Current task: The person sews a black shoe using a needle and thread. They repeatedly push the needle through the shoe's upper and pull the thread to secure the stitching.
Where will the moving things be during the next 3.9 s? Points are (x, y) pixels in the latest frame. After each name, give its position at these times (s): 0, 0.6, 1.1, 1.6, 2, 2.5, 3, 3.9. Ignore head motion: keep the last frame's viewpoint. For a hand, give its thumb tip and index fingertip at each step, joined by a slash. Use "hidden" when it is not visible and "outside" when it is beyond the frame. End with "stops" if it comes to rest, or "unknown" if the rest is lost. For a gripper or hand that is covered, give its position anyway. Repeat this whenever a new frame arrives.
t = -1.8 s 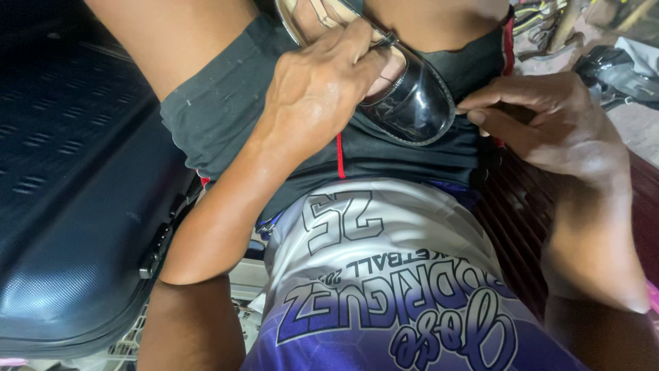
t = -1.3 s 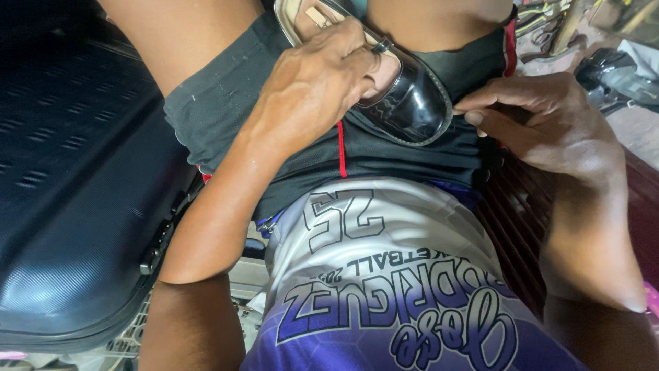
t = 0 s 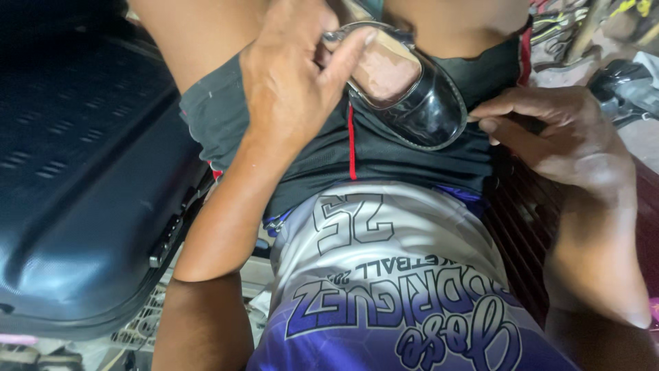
black strap shoe: (389, 70) (391, 68) (383, 59) (390, 56) (379, 61) (376, 57) (374, 60) (381, 64)
stitching awl with wooden handle: (476, 120) (473, 120) (471, 112) (469, 110) (459, 106) (449, 109) (438, 109) (451, 121)
left hand: (362, 35)/(326, 27) (380, 93)/(370, 78) (288, 120)/(296, 125) (387, 74)/(393, 66) (387, 89)/(383, 100) (389, 91)/(390, 100) (384, 93)/(386, 103) (384, 101)/(362, 107)
right hand: (485, 123)/(475, 113) (487, 124)/(477, 113) (485, 118)/(475, 108) (488, 113)/(480, 101) (476, 109)/(474, 107) (479, 98)/(497, 124) (442, 108)/(455, 109) (446, 130)/(490, 106)

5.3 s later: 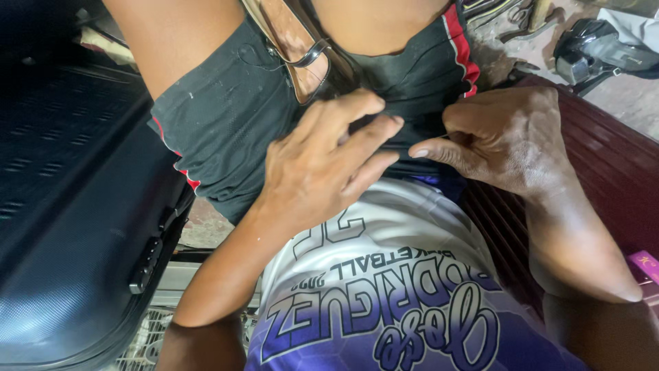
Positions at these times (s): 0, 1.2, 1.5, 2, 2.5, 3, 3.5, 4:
black strap shoe: (314, 60) (310, 54) (416, 87) (487, 88) (333, 61) (325, 84) (316, 94) (310, 91)
stitching awl with wooden handle: (445, 136) (446, 123) (498, 140) (546, 156) (524, 162) (479, 176) (427, 153) hidden
left hand: (390, 160)/(389, 129) (391, 158)/(390, 138) (476, 181)/(480, 171) (528, 133)/(535, 131) (356, 144)/(369, 61) (367, 131)/(377, 63) (428, 204)/(442, 90) (425, 191)/(417, 61)
right hand: (412, 153)/(473, 142) (420, 157)/(418, 159) (519, 171)/(517, 166) (503, 168)/(517, 168) (460, 131)/(454, 111) (478, 181)/(473, 184) (413, 162)/(415, 152) (595, 76)/(587, 63)

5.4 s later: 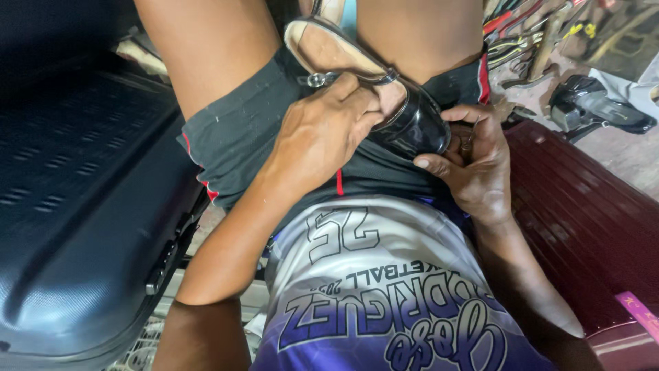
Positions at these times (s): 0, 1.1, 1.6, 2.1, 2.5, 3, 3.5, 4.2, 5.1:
black strap shoe: (376, 88) (361, 93) (362, 93) (366, 89) (357, 98) (359, 92) (357, 90) (362, 99) (353, 96)
stitching awl with wooden handle: (463, 144) (456, 135) (453, 135) (456, 136) (451, 160) (446, 139) (443, 139) hidden (466, 136)
left hand: (381, 119)/(373, 101) (174, 104)/(162, 125) (366, 123)/(370, 105) (370, 118)/(362, 106) (359, 104)/(332, 110) (362, 100)/(334, 109) (347, 119)/(350, 105) (367, 121)/(342, 115) (388, 160)/(385, 143)
right hand: (415, 159)/(446, 118) (405, 148)/(429, 107) (407, 150)/(431, 109) (405, 152)/(434, 112) (416, 184)/(456, 105) (389, 150)/(422, 100) (393, 151)/(417, 109) (488, 135)/(480, 144) (494, 115)/(456, 137)

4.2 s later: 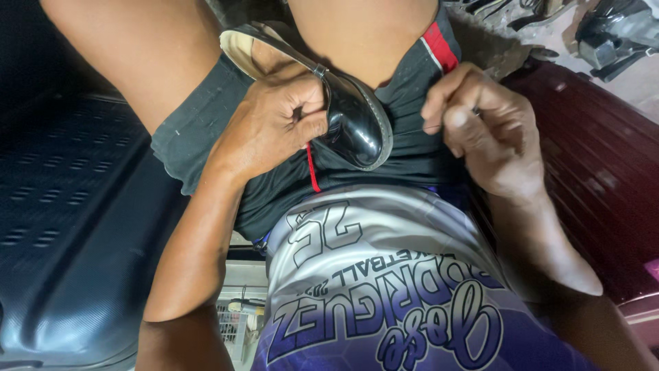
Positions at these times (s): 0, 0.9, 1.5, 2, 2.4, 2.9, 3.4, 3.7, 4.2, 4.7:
black strap shoe: (321, 91) (308, 92) (294, 99) (294, 99) (301, 89) (302, 86) (320, 97) stops
stitching awl with wooden handle: hidden (427, 124) (372, 163) (376, 158) (375, 148) (372, 140) (418, 123) (418, 120) (418, 122) (422, 118)
left hand: (330, 115)/(300, 114) (355, 156)/(349, 137) (340, 176)/(339, 157) (345, 173)/(342, 151) (358, 167)/(343, 134) (360, 159)/(340, 125) (211, 176)/(210, 183) (231, 163)/(222, 157) (300, 132)/(294, 120) (287, 138)/(268, 109)
right hand: (454, 118)/(449, 127) (455, 96)/(418, 126) (413, 176)/(380, 154) (408, 167)/(386, 156) (408, 151)/(383, 146) (386, 139)/(395, 150) (425, 126)/(418, 117) (431, 125)/(424, 119) (431, 127)/(419, 118) (438, 125)/(424, 119)

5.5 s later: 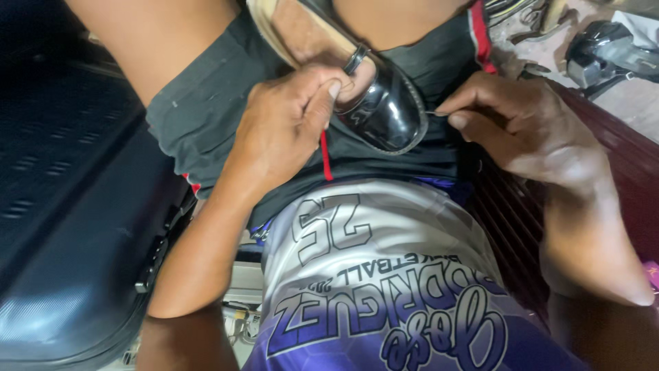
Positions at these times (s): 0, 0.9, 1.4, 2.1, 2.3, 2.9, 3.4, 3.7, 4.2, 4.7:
black strap shoe: (345, 70) (346, 76) (347, 68) (348, 70) (340, 72) (346, 72) (345, 66) (347, 70) (331, 63) (343, 66)
stitching awl with wooden handle: (438, 112) (419, 120) (417, 115) (444, 127) (443, 129) (445, 127) (460, 132) (470, 135) (476, 126) (473, 118)
left hand: (336, 88)/(342, 81) (361, 112)/(359, 124) (363, 110)/(362, 122) (365, 101)/(350, 118) (360, 96)/(357, 110) (350, 98)/(352, 90) (347, 90)/(344, 86) (392, 146)/(390, 116) (420, 125)/(411, 113) (391, 103)/(387, 96)
right hand: (453, 124)/(448, 120) (444, 124)/(435, 128) (428, 118)/(436, 127) (421, 140)/(474, 136) (413, 146)/(478, 143) (409, 148)/(468, 145) (470, 128)/(531, 144) (451, 136)/(514, 149) (462, 125)/(513, 133) (516, 78)/(525, 86)

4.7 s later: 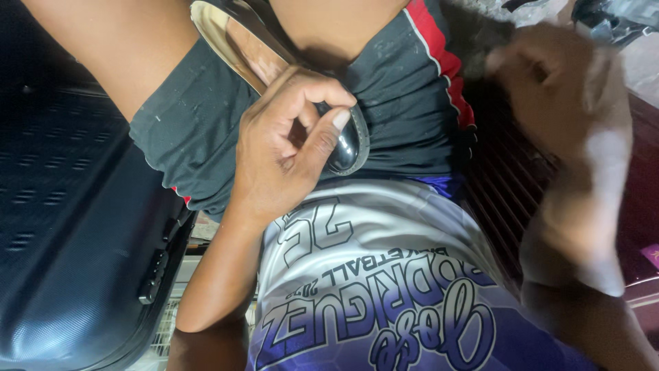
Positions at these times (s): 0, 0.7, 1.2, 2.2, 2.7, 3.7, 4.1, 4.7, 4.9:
stitching awl with wooden handle: (441, 113) (433, 101) (442, 151) (423, 113) (438, 123) (445, 106) (413, 134) (528, 61) (444, 111)
thin sewing thread: (390, 116) (379, 100) (381, 109) (384, 126) hidden hidden hidden hidden hidden
left hand: (345, 113)/(339, 107) (354, 124)/(352, 103) (370, 142)/(366, 134) (365, 137)/(356, 126) (364, 145)/(360, 128) (372, 127)/(362, 122) (343, 95)/(344, 87) (308, 85)/(321, 64) (307, 82)/(320, 67)
right hand: (487, 62)/(499, 69) (410, 105)/(420, 102) (439, 164)/(439, 158) (407, 131)/(415, 128) (445, 142)/(445, 157) (417, 130)/(411, 112) (371, 159)/(391, 137) (487, 59)/(505, 45) (390, 113)/(402, 95)

